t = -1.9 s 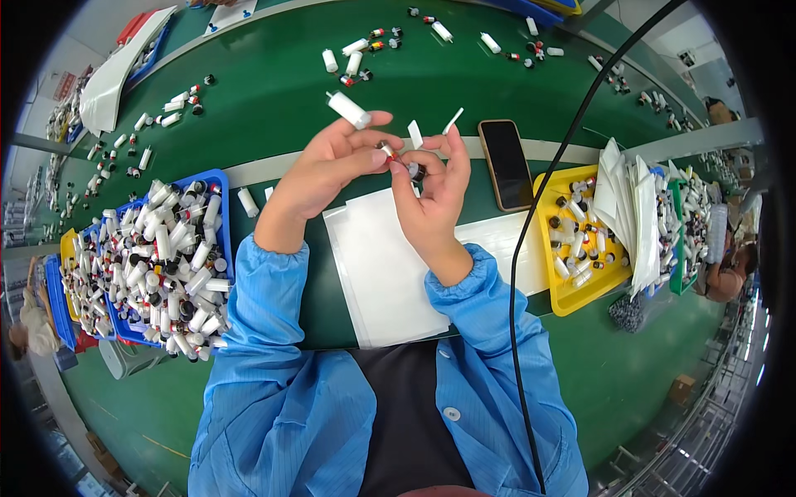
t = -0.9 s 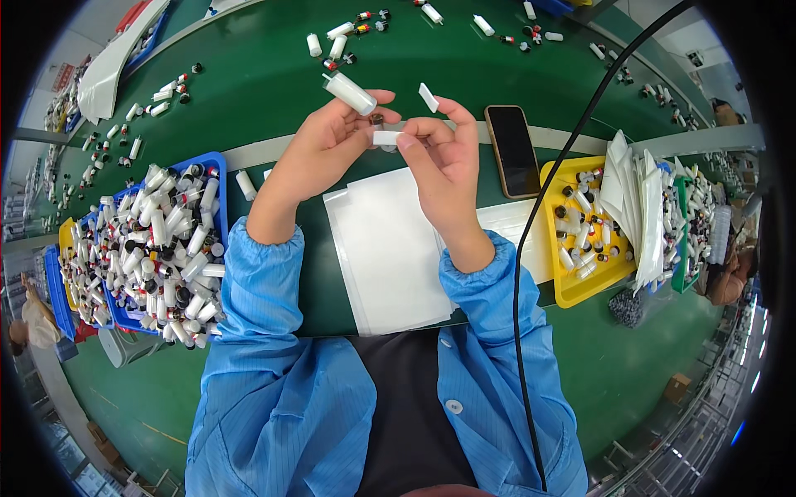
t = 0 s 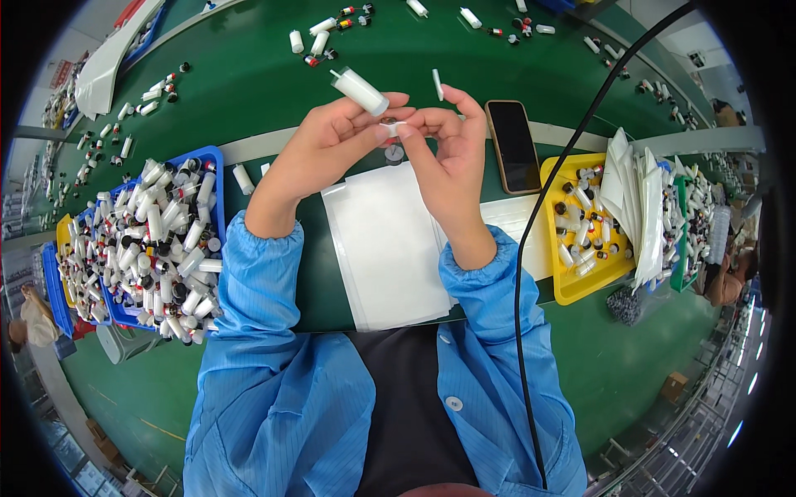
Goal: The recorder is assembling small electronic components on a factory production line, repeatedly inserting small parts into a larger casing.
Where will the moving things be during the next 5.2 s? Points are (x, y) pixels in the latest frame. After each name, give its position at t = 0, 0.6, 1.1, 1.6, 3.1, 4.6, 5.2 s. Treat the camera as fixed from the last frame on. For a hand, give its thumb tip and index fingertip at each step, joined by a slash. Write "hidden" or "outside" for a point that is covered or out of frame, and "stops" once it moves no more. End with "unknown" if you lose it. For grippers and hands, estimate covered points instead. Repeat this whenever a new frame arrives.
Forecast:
white cylindrical casing with wired parts: (361, 92) (299, 94) (260, 79) (204, 63) stops
white cylindrical casing with wired parts: (296, 41) (296, 41) (285, 45) (356, 82) (385, 87) hidden (213, 86)
white cylindrical casing with wired parts: (322, 26) (322, 26) (322, 26) (322, 26) (322, 26) hidden (311, 49)
small white adhesive strip: (438, 84) (390, 111) (375, 152) (406, 109) (402, 122) hidden hidden
left hand: (383, 131)/(399, 96) (291, 86)/(289, 58) (287, 56)/(271, 53) (336, 70)/(384, 98) (402, 128)/(415, 97) (266, 54)/(255, 43) (312, 53)/(307, 37)
right hand: (405, 131)/(443, 90) (378, 157)/(395, 123) (381, 162)/(386, 158) (369, 157)/(411, 114) (419, 118)/(408, 117) (376, 187)/(369, 179) (376, 203)/(370, 196)

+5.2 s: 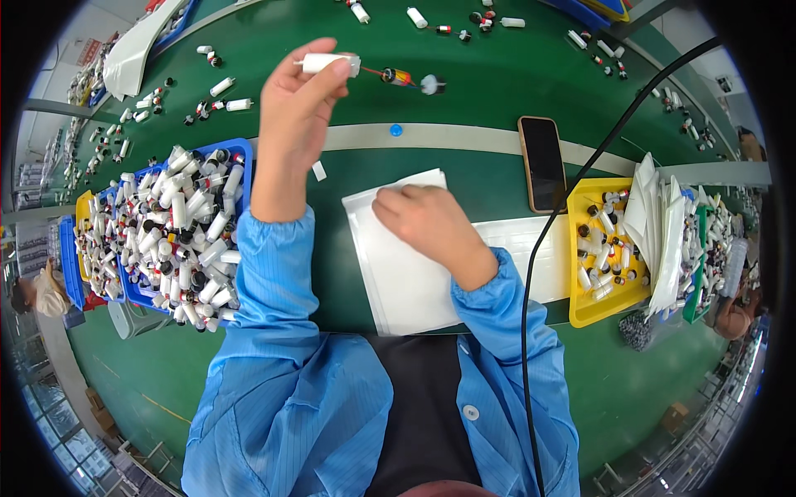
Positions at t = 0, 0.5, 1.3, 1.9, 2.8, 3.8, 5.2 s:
white cylindrical casing with wired parts: (330, 65) (350, 74) (411, 76) (373, 79) (398, 105) (326, 56) (288, 71)
white cylindrical casing with wired parts: (417, 17) (417, 17) (417, 17) (417, 17) (417, 17) (417, 17) (465, 87)
white sticker backing sheet: (400, 256) (404, 262) (419, 240) stops
small white adhesive strip: hidden (395, 193) (478, 127) (460, 131) (430, 129) hidden hidden
small white adhesive strip: hidden (397, 159) (513, 130) (501, 126) (486, 87) (457, 120) (502, 119)
left hand: (337, 62)/(333, 43) (337, 58)/(371, 64) (432, 118)/(445, 79) (419, 115)/(431, 83) (422, 141)/(448, 106) (294, 76)/(287, 49) (442, 113)/(477, 108)
right hand: (399, 216)/(393, 209) (397, 187)/(398, 159) (437, 157)/(515, 129) (431, 157)/(500, 124) (445, 128)/(486, 88) (453, 136)/(460, 116) (460, 147)/(499, 118)

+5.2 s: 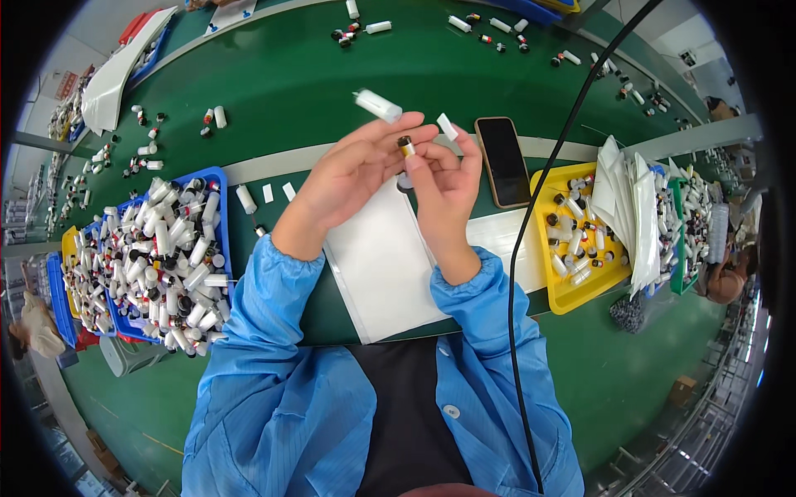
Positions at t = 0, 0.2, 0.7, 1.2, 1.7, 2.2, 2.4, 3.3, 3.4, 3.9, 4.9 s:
white cylindrical casing with wired parts: (378, 106) (369, 113) (361, 123) (367, 138) (400, 149) (391, 151) (396, 156) (402, 132) (403, 134) (249, 89) (242, 82)
white cylindrical casing with wired parts: (378, 26) (378, 26) (378, 26) (378, 26) (378, 26) (378, 26) (378, 26) (378, 26) (378, 26) (378, 26) (330, 39)
small white adhesive strip: (446, 127) (439, 122) (425, 134) (398, 145) (408, 142) (419, 140) (420, 137) (422, 128) (423, 129) hidden hidden
left hand: (381, 132)/(419, 120) (395, 149)/(410, 120) (381, 133)/(390, 109) (387, 138)/(401, 121) (396, 146)/(412, 124) (403, 144)/(417, 124) (409, 146)/(423, 126) (410, 124)/(418, 117) (411, 124)/(418, 115) (249, 94)/(242, 83) (338, 50)/(308, 49)
right hand: (408, 162)/(443, 126) (419, 155)/(439, 123) (407, 158)/(421, 138) (415, 144)/(405, 140) (412, 148)/(413, 142) (422, 149)/(434, 129) (425, 144)/(436, 117) (427, 152)/(433, 148) (429, 155)/(437, 150) (397, 193)/(381, 176) (391, 199)/(379, 186)

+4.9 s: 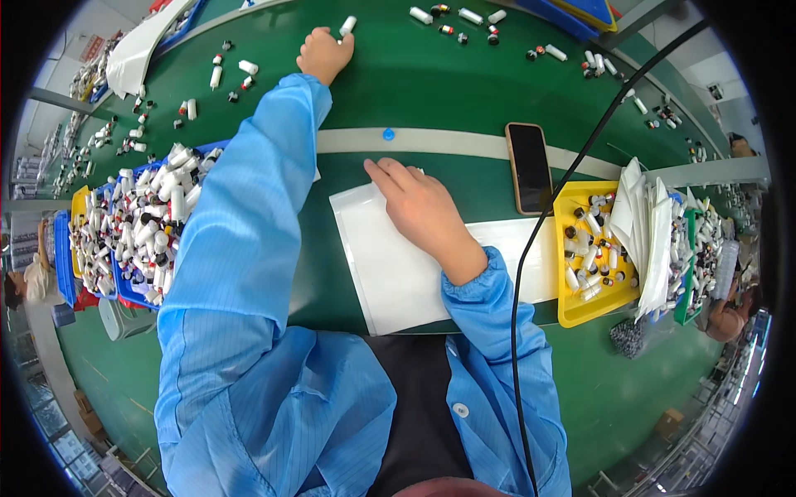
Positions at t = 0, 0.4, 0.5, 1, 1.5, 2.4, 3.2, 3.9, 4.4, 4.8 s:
white cylindrical casing with wired parts: (347, 25) (342, 25) (342, 18) (342, 116) (348, 86) (385, 60) (403, 87) (397, 100) (400, 107) (402, 111)
white sticker backing sheet: (396, 258) (396, 258) (400, 256) (393, 254) (390, 242) stops
small white adhesive strip: hidden hidden hidden hidden (436, 146) (445, 141) (463, 132) (442, 138) stops
small white adhesive strip: hidden hidden hidden hidden (445, 135) hidden (497, 136) (480, 95) (475, 93) (472, 92)
left hand: (356, 37)/(325, 33) (336, 35)/(331, 43) (332, 32)/(335, 39) (337, 136)/(350, 133) (344, 105)/(369, 98) (404, 114)/(421, 80) (425, 131)/(434, 107) (425, 128)/(440, 108) (427, 133)/(443, 118) (429, 137)/(445, 123)
right hand: (392, 196)/(381, 181) (394, 198)/(390, 193) (399, 198)/(395, 192) (399, 184)/(394, 177) (449, 142)/(452, 134) (451, 149)/(455, 145) (441, 155)/(492, 130) (459, 135)/(486, 96) (451, 130)/(479, 94) (449, 130)/(474, 94)

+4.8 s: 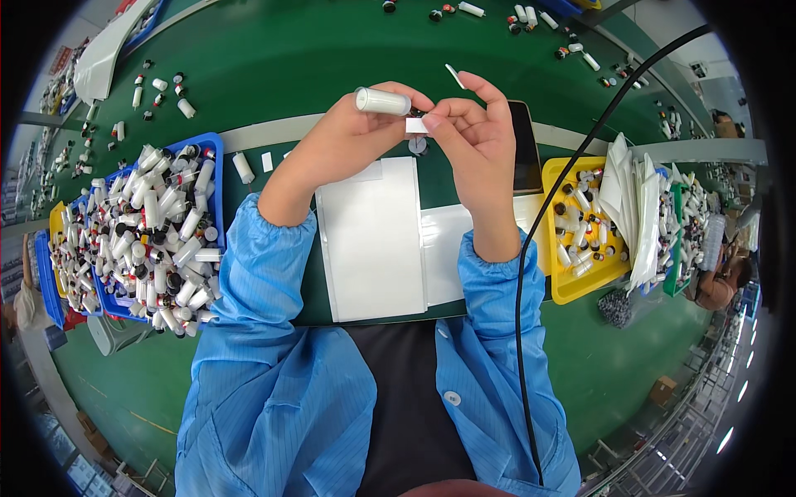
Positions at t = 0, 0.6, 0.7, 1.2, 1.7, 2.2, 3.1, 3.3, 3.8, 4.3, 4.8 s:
white cylindrical casing with wired parts: (383, 102) (387, 120) (385, 121) (366, 104) (376, 108) (389, 129) hidden hidden (224, 59) stops
white cylindrical casing with wired parts: outside outside outside outside outside outside outside outside (342, 62) (384, 78) (371, 83)
small white adhesive strip: (417, 125) (419, 125) (419, 125) (421, 106) (427, 104) hidden hidden hidden hidden hidden hidden
small white adhesive strip: (455, 76) (466, 82) (469, 83) (456, 90) (462, 88) (450, 84) (393, 134) (387, 133) (428, 112) stops
left hand: (410, 127)/(426, 111) (415, 139)/(433, 110) (416, 135)/(432, 107) (404, 109)/(412, 85) (413, 107)/(419, 82) (431, 134)/(445, 106) outside outside (306, 60)/(352, 82) (380, 118)/(410, 95) (388, 123)/(400, 96)
right hand: (432, 119)/(457, 78) (433, 121)/(468, 83) (431, 124)/(469, 86) (423, 128)/(459, 93) (424, 130)/(466, 93) (447, 123)/(454, 86) (403, 150)/(406, 137) (400, 146)/(410, 132) (392, 162)/(427, 128) (386, 157)/(429, 120) (404, 146)/(436, 120)

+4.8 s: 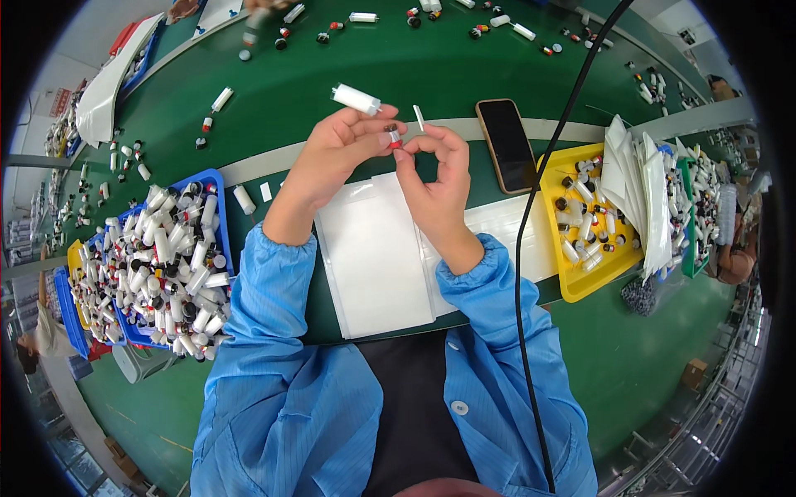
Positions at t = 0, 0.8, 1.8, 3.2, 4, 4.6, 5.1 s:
white cylindrical casing with wired parts: (357, 99) (360, 113) (298, 121) (164, 127) stops
white cylindrical casing with wired parts: (294, 12) (294, 12) (294, 12) (291, 68) (338, 100) (300, 73) (196, 102)
white sticker backing sheet: (376, 257) (376, 257) (376, 257) (354, 253) (357, 262) stops
small white adhesive strip: (419, 118) (396, 141) hidden hidden hidden hidden hidden
small white adhesive strip: hidden hidden hidden hidden (398, 117) (421, 124) (379, 154)
small white adhesive strip: hidden hidden hidden hidden (436, 96) (452, 109) (391, 146)
left hand: (384, 135)/(392, 110) (388, 142)/(400, 113) (332, 120)/(328, 89) (297, 81)/(299, 78) (334, 110)/(367, 108) (316, 101)/(314, 84) (312, 27)/(297, 11)
right hand: (402, 155)/(426, 127) (411, 142)/(409, 136) (389, 172)/(385, 159) (388, 192)/(378, 182) (389, 167)/(431, 107) (409, 157)/(445, 117) (395, 163)/(402, 154)

